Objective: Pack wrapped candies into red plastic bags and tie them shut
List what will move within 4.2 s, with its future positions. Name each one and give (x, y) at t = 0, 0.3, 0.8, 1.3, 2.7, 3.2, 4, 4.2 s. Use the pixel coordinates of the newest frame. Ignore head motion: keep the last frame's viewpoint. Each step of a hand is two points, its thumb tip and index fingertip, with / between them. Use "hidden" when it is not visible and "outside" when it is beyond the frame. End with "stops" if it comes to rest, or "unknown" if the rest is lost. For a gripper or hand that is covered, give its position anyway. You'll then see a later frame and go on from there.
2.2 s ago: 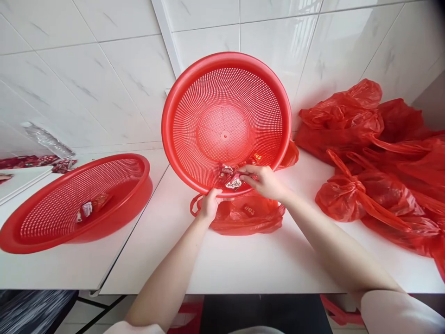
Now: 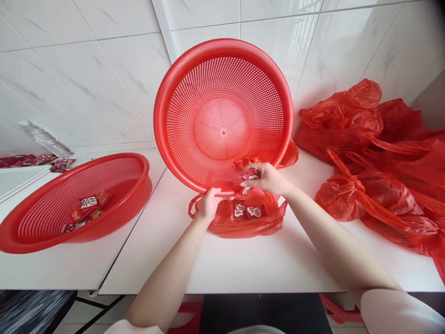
red plastic colander basket: (223, 119) (224, 120) (244, 118) (232, 123) (243, 128) (232, 127) (218, 71) (245, 29)
small red and gold wrapped candy: (255, 161) (255, 161) (255, 161) (255, 161) (244, 172) (242, 189) hidden hidden
left hand: (222, 188)/(223, 192) (222, 189)/(223, 191) (228, 192)/(230, 195) (224, 189)/(227, 190) (228, 191)/(227, 197) (221, 187)/(225, 188) (199, 179)/(187, 164) (160, 187)/(131, 183)
right hand: (241, 185)/(242, 178) (242, 174)/(240, 178) (240, 185)/(240, 173) (244, 197)/(228, 190) (243, 184)/(241, 171) (241, 198)/(238, 190) (264, 161)/(276, 136) (287, 147)/(301, 124)

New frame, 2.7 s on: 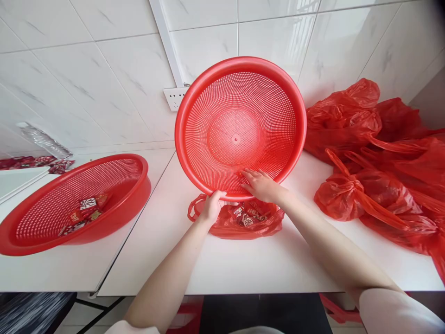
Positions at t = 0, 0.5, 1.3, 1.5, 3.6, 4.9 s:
red plastic colander basket: (241, 129) (229, 128) (215, 72) (241, 30) (60, 199) (60, 199)
red plastic colander basket: (77, 202) (77, 202) (77, 202) (72, 206) (197, 157) (193, 150)
red plastic bag: (242, 220) (242, 220) (242, 220) (242, 220) (242, 220) (258, 189)
small red and gold wrapped candy: (243, 173) (240, 189) hidden hidden hidden hidden
left hand: (227, 192)/(226, 197) (220, 187)/(224, 188) (198, 180)/(186, 165) (159, 188)/(130, 185) (202, 186)/(180, 174) (199, 140)/(204, 112)
right hand: (242, 184)/(240, 172) (240, 199)/(237, 191) (262, 162)/(274, 136) (285, 147)/(299, 124) (119, 235)/(118, 201) (289, 130)/(290, 117)

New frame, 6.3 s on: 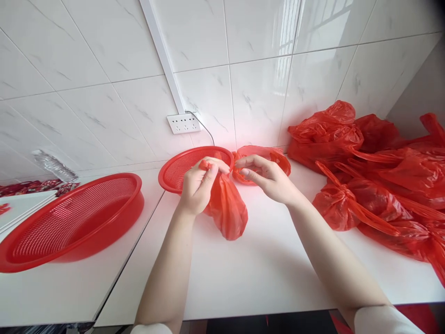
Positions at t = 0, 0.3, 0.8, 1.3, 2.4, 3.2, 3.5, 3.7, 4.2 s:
red plastic bag: (228, 208) (230, 224) (242, 209) (250, 203) (356, 167) (356, 180) stops
red plastic bag: (263, 161) (263, 161) (263, 161) (263, 161) (263, 161) (264, 164) (263, 162) (267, 163) (252, 186)
left hand: (218, 166)/(229, 176) (225, 171)/(233, 193) (217, 173)/(220, 191) (213, 178)/(209, 195) (214, 187)/(211, 189) (220, 193)/(217, 194) (230, 182)/(228, 181) (242, 177)/(226, 149) (236, 168)/(226, 174)
right hand: (243, 171)/(236, 165) (239, 176)/(235, 177) (288, 138)/(271, 165) (297, 141)/(301, 162) (386, 161)/(377, 155) (263, 175)/(261, 176) (272, 157)/(267, 154) (267, 158)/(265, 155) (252, 185)/(244, 164)

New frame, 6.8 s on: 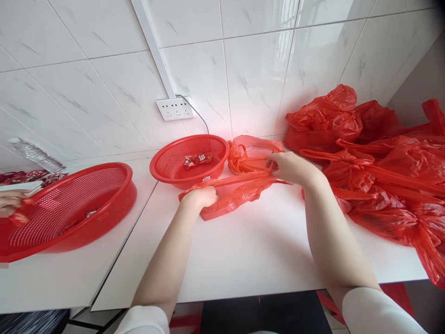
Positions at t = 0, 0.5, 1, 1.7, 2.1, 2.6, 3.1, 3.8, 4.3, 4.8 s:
red plastic colander basket: (190, 161) (190, 161) (190, 161) (190, 161) (191, 152) (200, 123) (206, 125) (209, 130) (217, 135) (207, 133)
red plastic bag: (231, 195) (232, 202) (228, 203) (219, 218) stops
left hand: (222, 196)/(215, 196) (224, 199)/(219, 201) (217, 208)/(216, 200) (172, 173)/(172, 184) (176, 176)/(180, 175) (175, 169)/(179, 166) (184, 169)/(187, 164) (187, 169)/(188, 164) (191, 171)/(194, 167) (187, 169)/(189, 164)
right hand: (275, 175)/(268, 171) (239, 197)/(232, 195) (264, 209)/(239, 201) (240, 212)/(231, 199) (249, 194)/(244, 184) (244, 178)/(239, 175) (242, 183)/(232, 179) (235, 189)/(230, 182) (231, 175)/(232, 172) (239, 171)/(247, 171)

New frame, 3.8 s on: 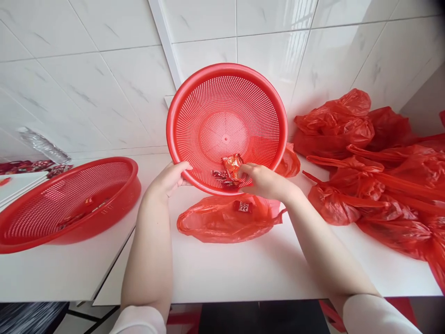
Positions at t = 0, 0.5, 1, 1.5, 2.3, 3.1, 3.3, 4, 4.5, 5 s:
red plastic colander basket: (227, 129) (236, 135) (224, 132) (227, 130) (229, 128) (230, 128) (225, 128) (230, 131) (231, 131) (232, 127)
red and white wrapped candy: hidden (237, 168) (247, 169) (240, 213) (240, 213) (240, 213) hidden hidden hidden hidden
dark red wrapped candy: hidden hidden hidden (229, 177) (229, 177) (237, 174) (245, 197) (242, 213) stops
right hand: (242, 190)/(238, 182) (238, 176)/(239, 172) (248, 172)/(256, 173) (243, 194)/(235, 176) (236, 186)/(232, 180) (244, 173)/(235, 172) (250, 192)/(240, 195) (247, 187)/(241, 184) (242, 179)/(236, 173) (237, 176)/(242, 166)

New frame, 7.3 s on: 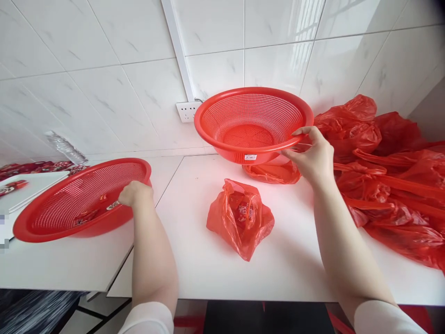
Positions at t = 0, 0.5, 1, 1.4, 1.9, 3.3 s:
red plastic colander basket: (85, 199) (179, 165) (199, 159) (197, 163) (198, 163) (219, 152)
red plastic colander basket: (253, 124) (254, 126) (47, 254) (75, 234) (87, 213) (91, 208)
red plastic bag: (240, 218) (240, 218) (240, 218) (240, 218) (240, 218) (249, 193)
left hand: (153, 188)/(144, 184) (197, 183)/(200, 183) (212, 167)/(207, 171) (220, 176)/(216, 178) (221, 177)/(216, 178) (197, 153)/(204, 133)
right hand: (281, 148)/(293, 137) (286, 148)/(300, 136) (177, 221)/(187, 198) (134, 233)/(144, 214) (144, 210)/(140, 193) (316, 133)/(307, 136)

